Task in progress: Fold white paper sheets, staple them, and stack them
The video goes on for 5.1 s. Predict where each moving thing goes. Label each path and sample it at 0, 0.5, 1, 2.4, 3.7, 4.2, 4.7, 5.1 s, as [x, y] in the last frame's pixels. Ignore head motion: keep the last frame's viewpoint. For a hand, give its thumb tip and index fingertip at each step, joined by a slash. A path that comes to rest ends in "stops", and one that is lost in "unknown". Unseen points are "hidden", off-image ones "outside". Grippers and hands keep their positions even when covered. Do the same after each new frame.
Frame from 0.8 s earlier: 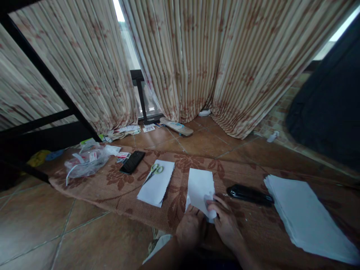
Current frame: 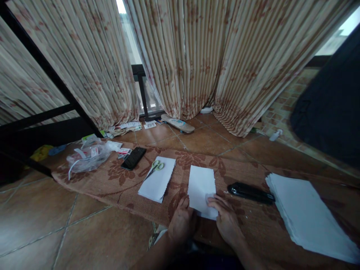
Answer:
white paper sheet: hidden hidden hidden [157, 180] [185, 181] [202, 190] stops
left hand: [194, 214]/[200, 208] [200, 205]/[204, 196] [205, 209]/[209, 197] [207, 209]/[209, 198] unknown
right hand: [222, 218]/[207, 207] [220, 213]/[207, 207] [217, 203]/[206, 196] [164, 196]/[159, 196] [200, 200]/[192, 196] [216, 215]/[207, 210] [219, 216]/[209, 211] [220, 217]/[207, 208]

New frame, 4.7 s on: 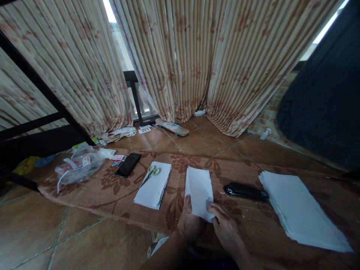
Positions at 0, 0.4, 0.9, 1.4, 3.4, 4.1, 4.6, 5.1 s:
white paper sheet: [153, 184] [153, 184] [153, 184] [153, 184] [153, 184] [153, 180] [163, 182] [202, 189]
right hand: [217, 218]/[206, 214] [218, 219]/[205, 212] [219, 218]/[205, 210] [210, 178]/[206, 176] [159, 205]/[154, 206] [155, 190]/[152, 192] [175, 198]/[166, 199] [214, 214]/[208, 215]

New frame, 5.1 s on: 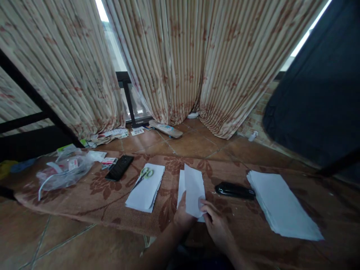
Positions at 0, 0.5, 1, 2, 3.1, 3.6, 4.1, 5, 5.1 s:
bundle of white paper sheets: [188, 195] [192, 195] [192, 195] [192, 193] [199, 199] [206, 198] [211, 197] stops
white paper sheet: [195, 191] [193, 194] [193, 194] [192, 193] [197, 198] hidden hidden hidden hidden
left hand: [199, 207]/[200, 197] [183, 190]/[184, 183] [182, 188]/[182, 182] [188, 192]/[185, 186] [200, 198]/[199, 195] unknown
right hand: [206, 214]/[200, 216] [206, 217]/[199, 216] [206, 217]/[199, 216] [210, 220]/[196, 210] [216, 197]/[209, 196] [235, 193]/[230, 190] [227, 173]/[224, 173] [224, 178]/[221, 178] [224, 177]/[221, 177]

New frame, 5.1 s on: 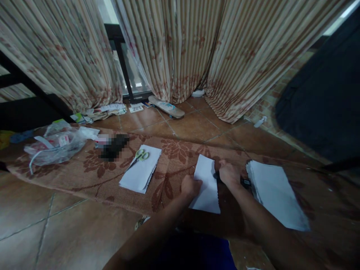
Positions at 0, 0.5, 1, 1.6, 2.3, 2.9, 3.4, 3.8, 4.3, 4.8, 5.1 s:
bundle of white paper sheets: [205, 184] [200, 185] [202, 175] [203, 161] [202, 160] [207, 155] [208, 155] [207, 155] [207, 154] [200, 154] [219, 162]
left hand: [200, 184]/[199, 186] [196, 185]/[197, 186] [201, 195]/[200, 190] [201, 181]/[201, 179] [202, 179]/[202, 179] [204, 174]/[205, 172] [204, 174]/[205, 173] [204, 175]/[206, 175] [203, 174]/[204, 174] [201, 175]/[200, 172] [214, 184]/[211, 181]
right hand: [222, 165]/[219, 165] [225, 191]/[222, 187] [212, 191]/[207, 191] [224, 180]/[221, 183] [214, 182]/[211, 185] [236, 165]/[233, 167] [223, 163]/[221, 166] [223, 164]/[220, 165] [222, 163]/[219, 165] [227, 171]/[222, 171] [234, 186]/[227, 186]

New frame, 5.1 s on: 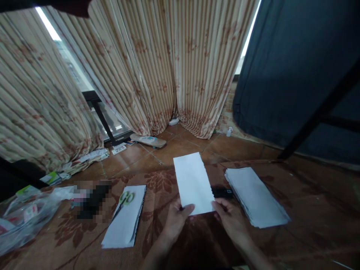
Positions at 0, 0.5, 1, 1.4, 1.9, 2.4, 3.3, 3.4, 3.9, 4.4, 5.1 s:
bundle of white paper sheets: [193, 183] [259, 196] [255, 197] [255, 197] [255, 197] hidden hidden hidden hidden hidden hidden
white paper sheet: [125, 216] [125, 216] [125, 216] [125, 216] [125, 216] [125, 216] [120, 216] [124, 220] [123, 221] [120, 220] [117, 220]
left hand: [195, 206]/[194, 204] [211, 228]/[207, 224] [202, 237]/[199, 232] [179, 237]/[178, 233] [139, 225]/[142, 221] [130, 234]/[132, 231] [118, 235]/[121, 236] [117, 236]/[121, 234] [112, 242]/[117, 234] [103, 247]/[108, 240] [103, 248]/[108, 239]
right hand: [213, 202]/[210, 204] [281, 209]/[276, 208] unknown

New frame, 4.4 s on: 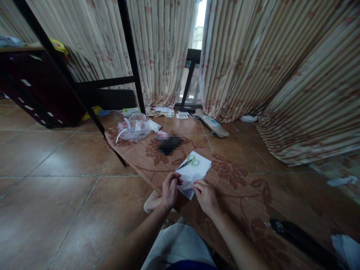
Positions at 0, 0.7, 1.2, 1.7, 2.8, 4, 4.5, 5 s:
white paper sheet: [192, 172] [193, 170] [228, 194] [237, 203] [235, 203] [236, 199] stops
white paper sheet: hidden hidden [193, 174] [193, 174] [193, 174] [192, 173] [193, 174] [225, 188]
left hand: [177, 179]/[180, 177] [177, 179]/[179, 177] [177, 179]/[179, 177] [238, 236]/[249, 230] [238, 235]/[244, 224] unknown
right hand: [194, 187]/[190, 190] [197, 178]/[195, 182] [240, 221]/[233, 217] [245, 233]/[235, 224] [230, 187]/[227, 178] [193, 180]/[192, 181] [197, 182]/[190, 180] [238, 214]/[229, 206]

